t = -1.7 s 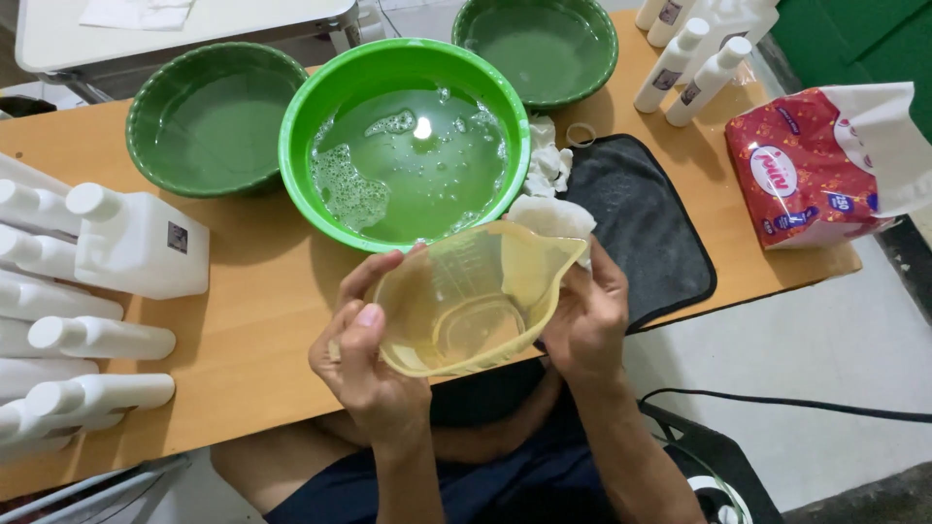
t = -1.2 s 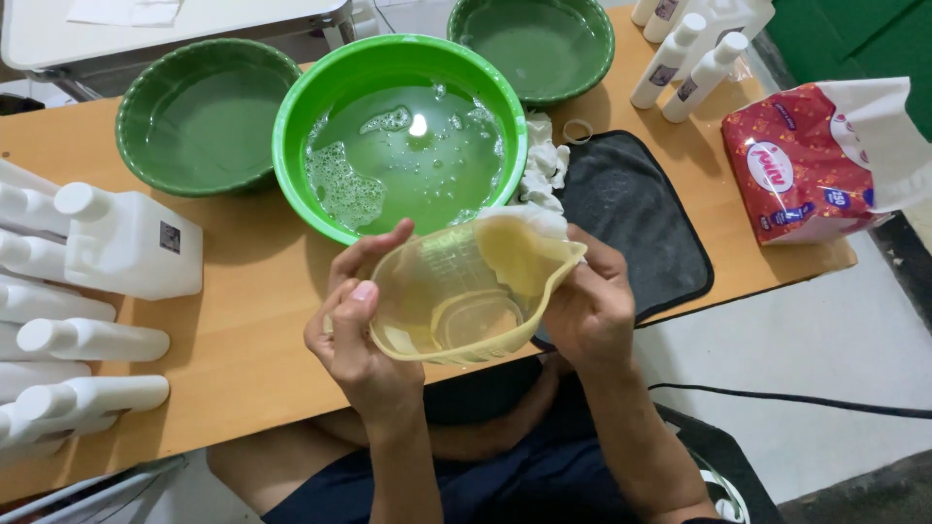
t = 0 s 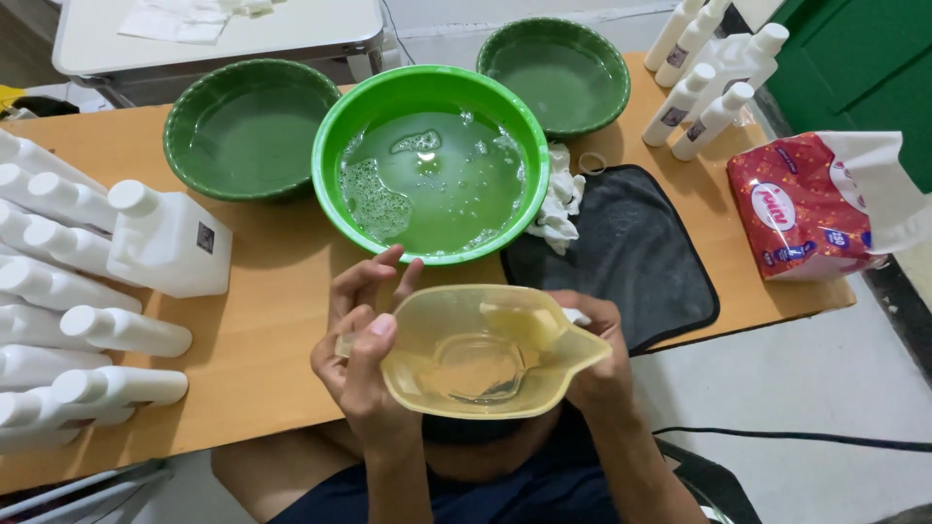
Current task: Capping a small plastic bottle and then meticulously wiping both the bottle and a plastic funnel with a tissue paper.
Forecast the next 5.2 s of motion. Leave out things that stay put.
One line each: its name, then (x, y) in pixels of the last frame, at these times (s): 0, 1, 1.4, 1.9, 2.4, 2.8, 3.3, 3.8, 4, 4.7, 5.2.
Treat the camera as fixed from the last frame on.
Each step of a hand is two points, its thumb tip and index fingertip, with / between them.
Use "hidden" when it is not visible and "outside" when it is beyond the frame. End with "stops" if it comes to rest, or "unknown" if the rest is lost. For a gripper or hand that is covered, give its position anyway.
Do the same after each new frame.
translucent yellow measuring jug: (482, 351) (453, 341) (478, 278) (480, 309) (481, 378) (513, 407) (496, 406) (463, 336) (436, 331) (482, 345) (464, 346)
crumpled white tissue: (561, 319) (541, 347) (530, 343) (556, 296) (565, 332) (567, 335) (564, 360) (581, 346) (531, 362) (590, 343) (571, 324)
left hand: (393, 328)/(403, 356) (360, 330)/(383, 343) (433, 327)/(454, 351) (412, 363)/(421, 386) (384, 352)/(404, 373) (417, 353)/(443, 331) (400, 350)/(410, 345) (359, 360)/(388, 372) (343, 374)/(372, 388) (379, 340)/(414, 304) (359, 358)/(400, 359)
right hand: (569, 333)/(538, 299) (532, 340)/(519, 321) (538, 337)/(541, 302) (540, 307)/(528, 282) (555, 370)/(527, 319) (553, 340)/(519, 322) (541, 371)/(517, 358) (573, 353)/(577, 304) (529, 353)/(526, 317) (572, 348)/(568, 308) (566, 334)/(580, 278)

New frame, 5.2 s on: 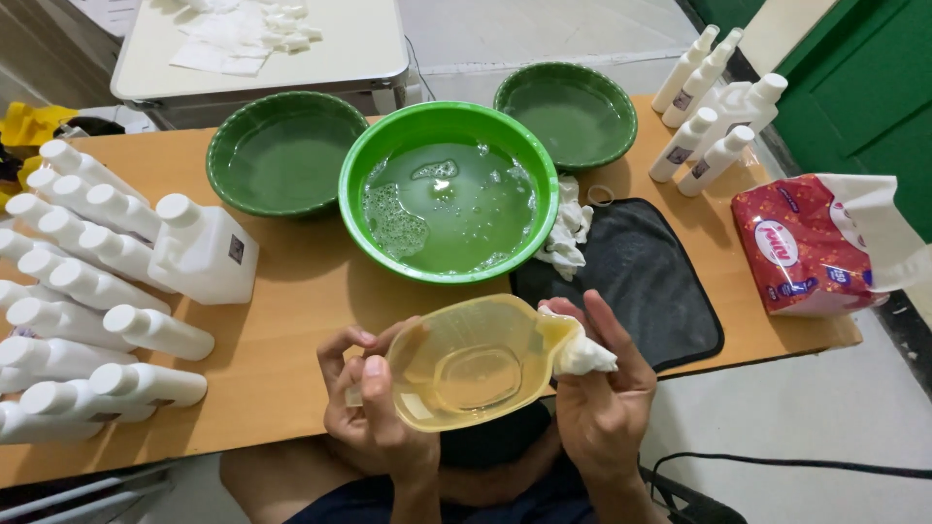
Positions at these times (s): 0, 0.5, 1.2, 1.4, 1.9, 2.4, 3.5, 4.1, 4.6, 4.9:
translucent yellow measuring jug: (472, 362) (491, 370) (472, 403) (490, 398) (497, 381) (498, 373) (473, 383) (485, 389) (444, 374) (433, 366)
crumpled white tissue: (575, 348) (566, 353) (564, 399) (572, 369) (579, 349) (568, 333) hidden (558, 361) (568, 388) (549, 388)
left hand: (373, 368)/(412, 373) (389, 361)/(418, 340) (382, 364)/(409, 355) (387, 360)/(418, 380) (388, 340)/(431, 341) (394, 332)/(430, 341) (382, 319)/(404, 333) (394, 319)/(418, 332) (339, 345)/(360, 373) (329, 347)/(349, 371)
right hand: (570, 357)/(585, 304) (557, 360)/(562, 316) (543, 399)/(542, 368) (551, 383)/(556, 347) (555, 363)/(556, 325) (550, 354)/(552, 313) (524, 389)/(508, 350) (531, 372)/(522, 348) (559, 387)/(553, 362) (541, 383)/(535, 366)

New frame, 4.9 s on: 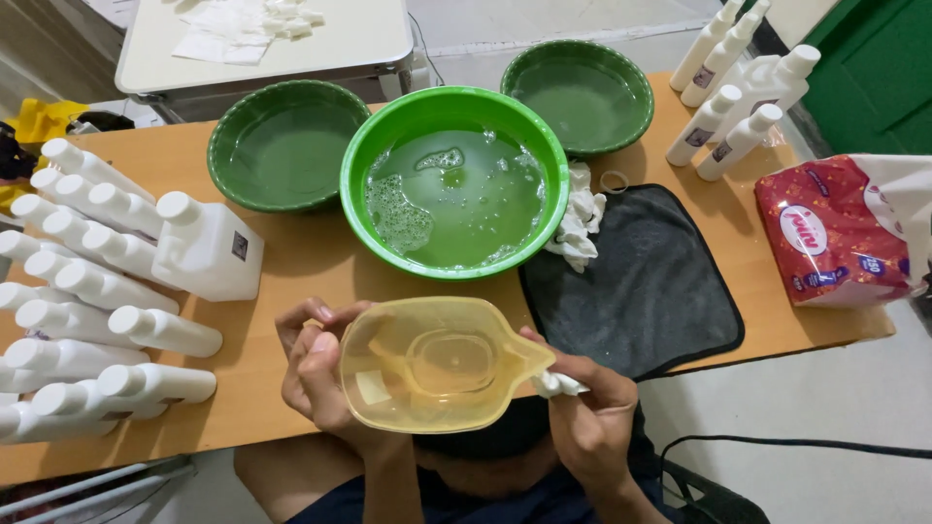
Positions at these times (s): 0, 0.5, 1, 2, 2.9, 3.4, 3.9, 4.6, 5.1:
translucent yellow measuring jug: (435, 365) (448, 355) (451, 349) (441, 371) (455, 324) (449, 297) (462, 340) (436, 350) (478, 337)
crumpled white tissue: (556, 384) (556, 366) (566, 355) hidden (540, 381) (547, 319) (565, 291) (534, 377) (559, 382)
left hand: (328, 347)/(350, 372) (340, 353)/(371, 372) (335, 336)/(364, 366) (325, 366)/(344, 379) (333, 346)/(374, 347) (344, 326)/(378, 320) (343, 342)/(382, 346) (301, 360)/(361, 343) (365, 361)/(407, 361)
right hand: (548, 379)/(542, 362) (542, 361)/(545, 335) (544, 350)/(546, 322) (510, 366)/(501, 349) (541, 377)/(542, 348) (550, 312)/(548, 302) (560, 313)/(566, 280) (530, 370)/(524, 348) (563, 381)/(565, 351)

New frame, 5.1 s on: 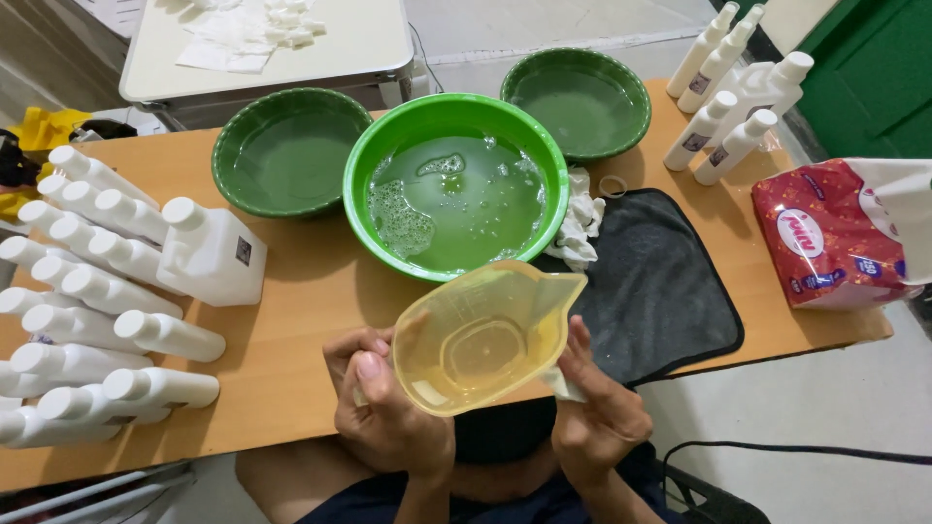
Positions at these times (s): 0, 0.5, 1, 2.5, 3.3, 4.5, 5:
translucent yellow measuring jug: (482, 338) (470, 323) (483, 375) (475, 388) (472, 324) (496, 320) (490, 321)
crumpled white tissue: (562, 383) (525, 396) (592, 314) (587, 302) (542, 321) (595, 325) (585, 338)
left hand: (370, 361)/(411, 362) (372, 366)/(413, 387) (387, 347)/(408, 366) (391, 335)/(409, 328) (358, 328)/(392, 324) (405, 351)/(433, 369) (397, 348)/(428, 368)
right hand: (565, 382)/(567, 352) (507, 396)/(535, 370) (605, 318)/(606, 284) (613, 310)/(600, 287) (551, 346)/(551, 328) (578, 315)/(577, 295) (567, 324)/(565, 309)

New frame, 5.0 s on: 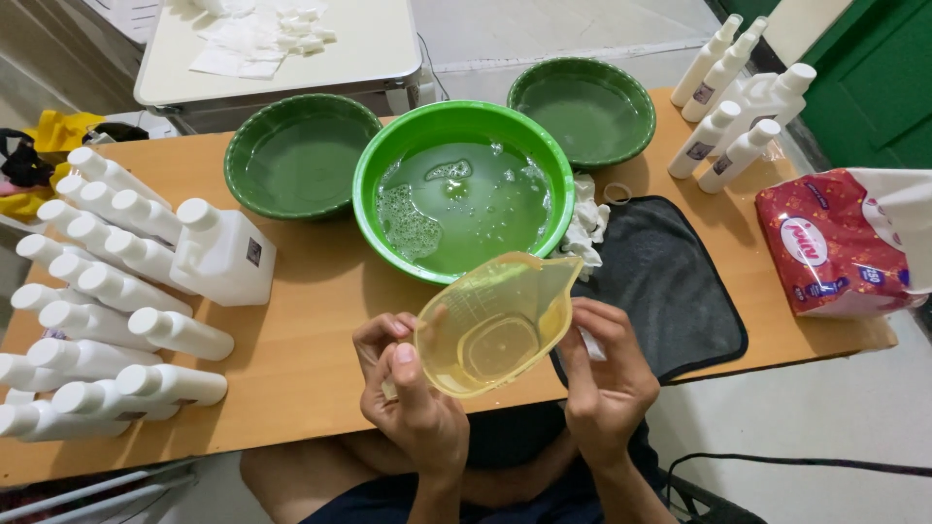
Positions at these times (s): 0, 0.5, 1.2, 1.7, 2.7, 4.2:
translucent yellow measuring jug: (494, 323) (478, 314) (472, 315) (419, 348) (488, 411) (448, 406)
crumpled white tissue: (587, 341) (571, 342) (571, 311) (573, 330) (652, 282) (589, 190)
wad of used white tissues: (585, 226) (585, 226) (585, 226) (585, 226) (585, 226) (580, 193)
left hand: (403, 348)/(433, 368) (382, 338)/(409, 334) (373, 326)/(404, 298) (311, 361)/(347, 325) (417, 354)/(454, 348) (380, 361)/(407, 356)
right hand: (569, 327)/(567, 312) (558, 335)/(559, 319) (550, 318)/(564, 304) (571, 339)/(587, 319) (635, 279)/(657, 272) (581, 201)/(585, 168)

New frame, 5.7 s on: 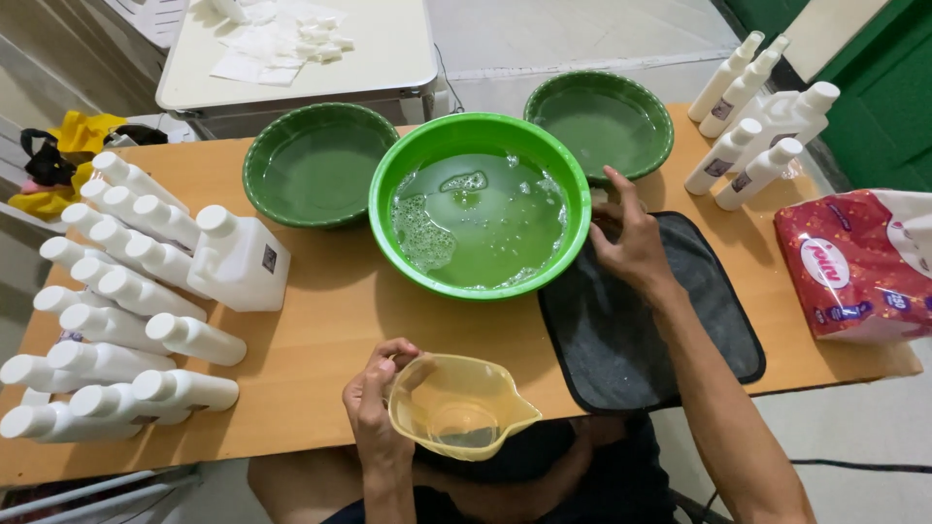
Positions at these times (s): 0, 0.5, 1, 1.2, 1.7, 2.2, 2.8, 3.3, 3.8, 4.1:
translucent yellow measuring jug: (456, 406) (428, 372) (437, 363) (432, 365) (456, 366) (467, 363) (518, 415) (509, 448) (464, 430) (450, 391)
left hand: (388, 364)/(413, 358) (354, 354)/(381, 360) (366, 349)/(388, 344) (361, 350)/(383, 346) (382, 349)/(405, 345) (383, 346)/(415, 347) (431, 349)/(458, 352) (439, 353)/(468, 357) (379, 364)/(400, 354) (368, 358)/(387, 351)
right hand: (588, 226)/(606, 168) (690, 361)/(695, 285) (682, 458)/(693, 449) (669, 477)/(661, 475) (606, 437)/(636, 445) (615, 444)/(644, 434) (700, 479)/(603, 339) (680, 410)/(558, 310) (644, 411)/(562, 316) (739, 371)/(717, 311)

